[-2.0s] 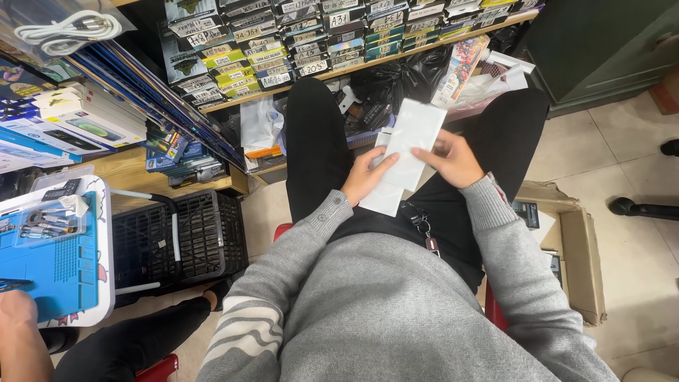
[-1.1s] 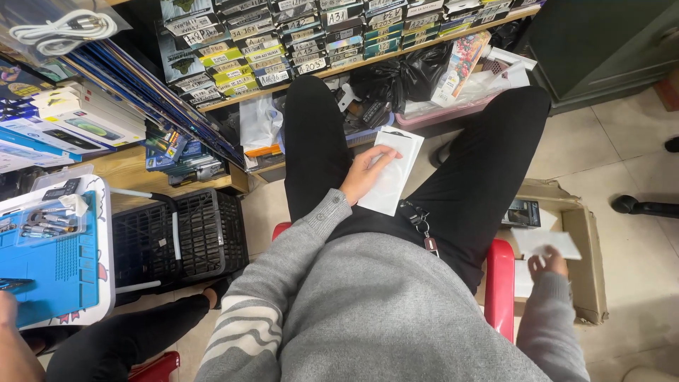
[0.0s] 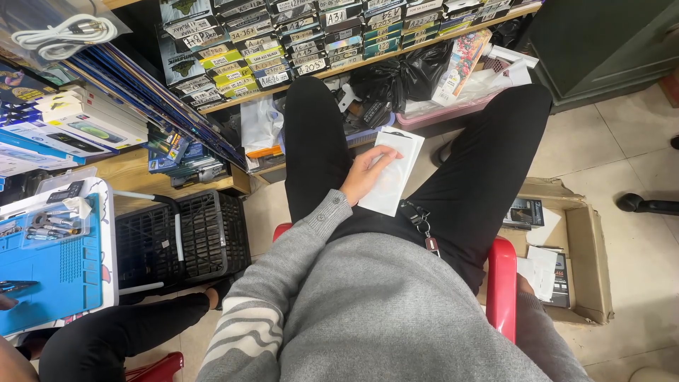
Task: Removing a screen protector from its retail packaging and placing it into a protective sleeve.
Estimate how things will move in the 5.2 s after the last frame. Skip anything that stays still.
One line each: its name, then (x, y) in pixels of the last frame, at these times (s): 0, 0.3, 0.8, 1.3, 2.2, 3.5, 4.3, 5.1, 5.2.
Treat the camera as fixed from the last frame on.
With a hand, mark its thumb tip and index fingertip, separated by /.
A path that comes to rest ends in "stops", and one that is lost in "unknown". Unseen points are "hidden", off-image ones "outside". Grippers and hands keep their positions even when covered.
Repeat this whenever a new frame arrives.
white protective sleeve: (388, 173) (389, 174) (391, 171) (391, 172) (403, 156) (406, 160) (403, 158) (398, 149) (395, 149)
black HD Glass screen protector: hidden hidden hidden hidden hidden (433, 112) (444, 108) (472, 98) (456, 105)
left hand: (394, 151)/(402, 153) (393, 150)/(403, 153) (393, 159)/(405, 158) (400, 162)/(405, 155) (406, 157)/(403, 152) (405, 158)/(401, 169) (398, 156)/(395, 168) (393, 148)/(394, 160) (391, 146)/(394, 162)
right hand: (521, 261)/(523, 264) (535, 248)/(537, 249) (526, 108)/(526, 98) (411, 137)/(416, 131) (430, 118)/(432, 114) (436, 118)/(432, 117) (470, 104)/(464, 102) (481, 97)/(476, 95) (461, 101)/(460, 100)

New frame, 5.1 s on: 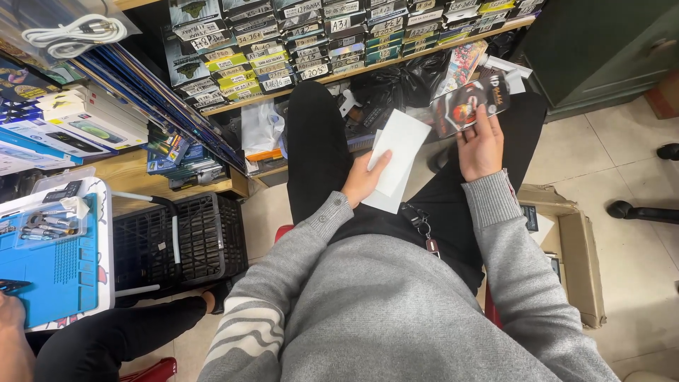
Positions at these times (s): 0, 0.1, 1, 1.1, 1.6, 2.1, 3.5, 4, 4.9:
white protective sleeve: (398, 152) (395, 151) (395, 156) (391, 155) (379, 147) (392, 154) stops
black HD Glass screen protector: (470, 103) (454, 110) (417, 132) (415, 129) (400, 117) (418, 130) (424, 137) (419, 131) (423, 136)
left hand: (393, 150)/(393, 162) (391, 148)/(393, 165) (401, 154)/(396, 172) (400, 151)/(396, 170) (386, 143)/(391, 157) (400, 151)/(396, 170) stops
right hand: (478, 102)/(474, 101) (459, 106)/(458, 105) (429, 126)/(437, 95) (423, 130)/(422, 102) (395, 161)/(382, 148) (436, 123)/(429, 103) (433, 122)/(426, 104) (412, 141)/(406, 117) (439, 117)/(436, 95)

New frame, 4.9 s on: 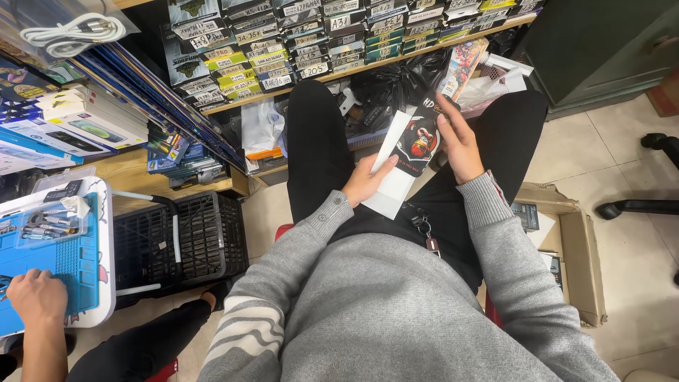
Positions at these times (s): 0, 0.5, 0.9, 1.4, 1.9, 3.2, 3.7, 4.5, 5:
white protective sleeve: (397, 156) (387, 150) (381, 147) (391, 152) (388, 151) (396, 155) (390, 152) (398, 157) (383, 148)
black HD Glass screen protector: (424, 135) (412, 124) (404, 117) (415, 127) (413, 126) (421, 134) (417, 127) (424, 134) (409, 122)
left hand: (402, 154)/(396, 173) (395, 146)/(393, 166) (387, 142)/(392, 158) (399, 147)/(396, 166) (397, 145)/(395, 166) (400, 152)/(397, 171) (396, 149)/(392, 169) (402, 154)/(398, 173) (388, 144)/(389, 162)
right hand: (440, 116)/(437, 93) (411, 137)/(405, 113) (397, 158)/(384, 148) (439, 120)/(427, 112) (434, 122)/(434, 98) (434, 120)/(440, 92) (399, 159)/(386, 145) (436, 118)/(443, 89) (402, 152)/(390, 142)

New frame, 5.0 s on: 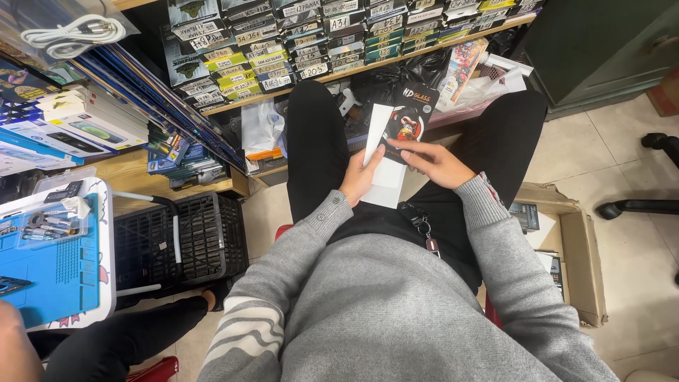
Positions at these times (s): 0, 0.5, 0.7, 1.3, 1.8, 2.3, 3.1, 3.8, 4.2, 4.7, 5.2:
black HD Glass screen protector: (408, 122) (406, 121) (407, 122) (419, 132) (419, 130) (421, 135) (402, 118) (416, 130) (421, 133) (418, 129) (424, 134)
left hand: (388, 144)/(389, 162) (390, 139)/(391, 160) (390, 140)/(390, 159) (401, 148)/(398, 168) (397, 148)/(396, 168) (401, 151)/(397, 170) (385, 138)/(387, 157) (400, 146)/(397, 166) (401, 150)/(396, 171) (395, 148)/(393, 167) (400, 151)/(397, 169)
right hand: (402, 152)/(390, 142) (405, 150)/(401, 164) (410, 142)/(403, 155) (441, 118)/(445, 94) (403, 149)/(391, 138) (438, 118)/(437, 95) (399, 157)/(391, 159) (447, 116)/(445, 97) (420, 130)/(420, 103) (402, 152)/(389, 142) (447, 115)/(467, 89)

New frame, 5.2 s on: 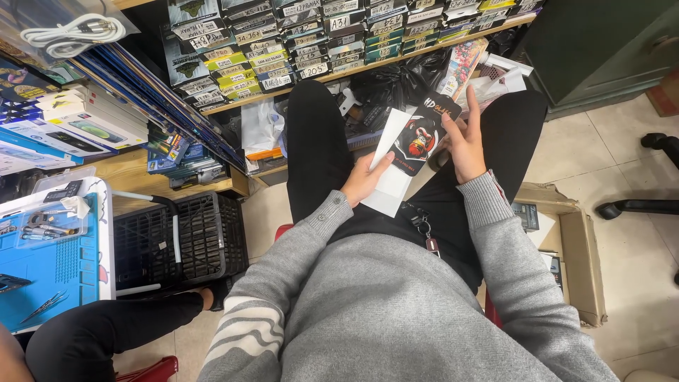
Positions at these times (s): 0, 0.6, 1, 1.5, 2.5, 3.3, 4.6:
white protective sleeve: (395, 154) (396, 168) (391, 173) stops
black HD Glass screen protector: (424, 134) (418, 140) (429, 130) (446, 110) (436, 118) (424, 131) hidden
right hand: (447, 115)/(468, 89) (419, 135)/(418, 131) (440, 116)/(438, 118) (466, 105)/(466, 105) (454, 111)/(450, 107) (434, 124)/(428, 125) (411, 146)/(413, 142)

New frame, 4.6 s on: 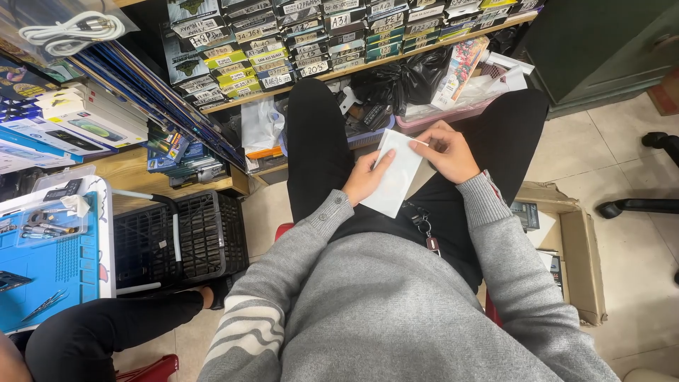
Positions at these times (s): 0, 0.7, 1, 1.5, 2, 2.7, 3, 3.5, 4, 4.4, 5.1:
white protective sleeve: (394, 173) (439, 124) (503, 115) (552, 217) (527, 278) hidden hidden hidden hidden hidden hidden
stack of white sleeves: (390, 175) (390, 174) (397, 171) (399, 173) (398, 171) (397, 172) (395, 174) (393, 173) (400, 172) (400, 171) (406, 163)
left hand: (396, 152)/(399, 162) (394, 152)/(402, 154) (398, 150)/(410, 154) (398, 155)/(410, 162) (398, 151)/(410, 154) (397, 157)/(409, 152) (394, 162)/(405, 162) (394, 159)/(407, 155) (395, 162)/(407, 152) (393, 151)/(393, 118) (410, 166)/(410, 156)
right hand: (412, 145)/(414, 141) (454, 109)/(450, 106) (528, 102)/(519, 94) (554, 217)/(558, 214) (515, 280)/(516, 287) (518, 266)/(527, 264) (592, 139)/(592, 138) (419, 143)/(418, 136) (421, 151)/(424, 135) (422, 152)/(422, 139) (436, 126)/(434, 120)

